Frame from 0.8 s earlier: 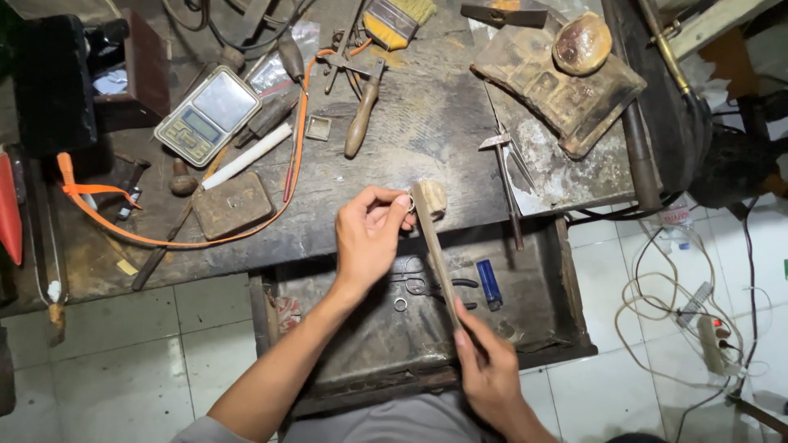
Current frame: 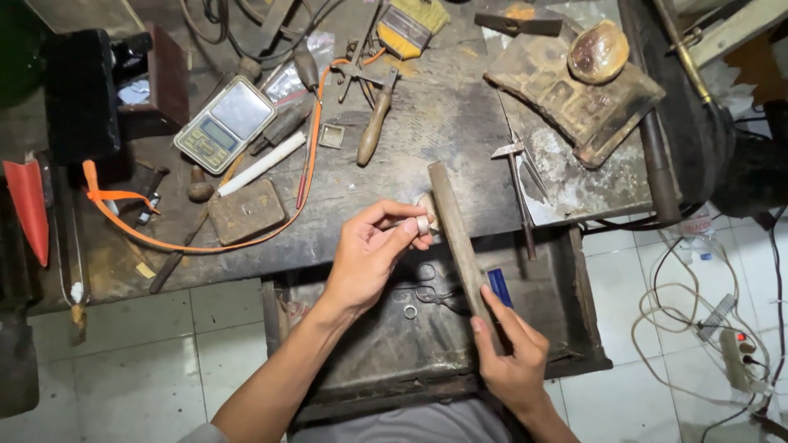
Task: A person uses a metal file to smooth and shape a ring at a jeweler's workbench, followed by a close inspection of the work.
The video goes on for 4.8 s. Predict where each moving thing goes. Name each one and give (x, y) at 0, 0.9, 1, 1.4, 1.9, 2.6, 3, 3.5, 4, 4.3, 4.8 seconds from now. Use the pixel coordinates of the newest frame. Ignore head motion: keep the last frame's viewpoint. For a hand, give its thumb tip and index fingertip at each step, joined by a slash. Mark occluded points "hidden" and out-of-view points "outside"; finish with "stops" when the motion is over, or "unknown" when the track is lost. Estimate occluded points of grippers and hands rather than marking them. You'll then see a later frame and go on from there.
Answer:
long flat metal file: (472, 278) (465, 288) (464, 288) (464, 288) (471, 294) (435, 237) (447, 221) (439, 236) (470, 302) (439, 235) (470, 309)
left hand: (417, 225)/(423, 214) (418, 239)/(426, 216) (420, 242)/(425, 217) (423, 225)/(419, 204) (421, 218)/(420, 205) (417, 211)/(415, 207) stops
right hand: (477, 319)/(487, 290) (465, 320)/(486, 288) (464, 320)/(486, 289) (465, 322)/(488, 290) (480, 337)/(484, 304) (442, 276)/(438, 250) (460, 253)/(452, 230) (449, 268)/(444, 245) (483, 346)/(481, 315) (450, 270)/(447, 240) (479, 350)/(481, 320)

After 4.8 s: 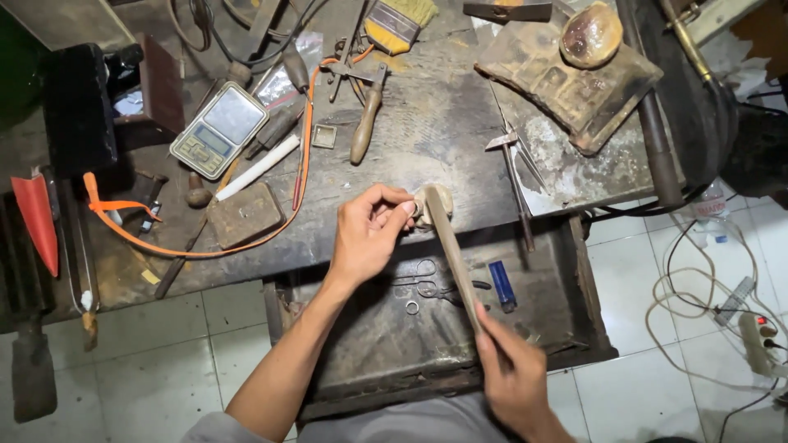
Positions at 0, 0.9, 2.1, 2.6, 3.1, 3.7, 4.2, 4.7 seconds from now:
long flat metal file: (469, 299) (422, 206) (471, 295) (425, 208) (460, 303) (420, 203) (466, 301) (418, 201)
right hand: (479, 340)/(480, 310) (434, 240)/(427, 211) (486, 336)/(482, 303) (434, 225)/(421, 200) (470, 339)/(462, 310) (430, 236)/(425, 208) (480, 344)/(478, 313) (431, 223)/(421, 193)

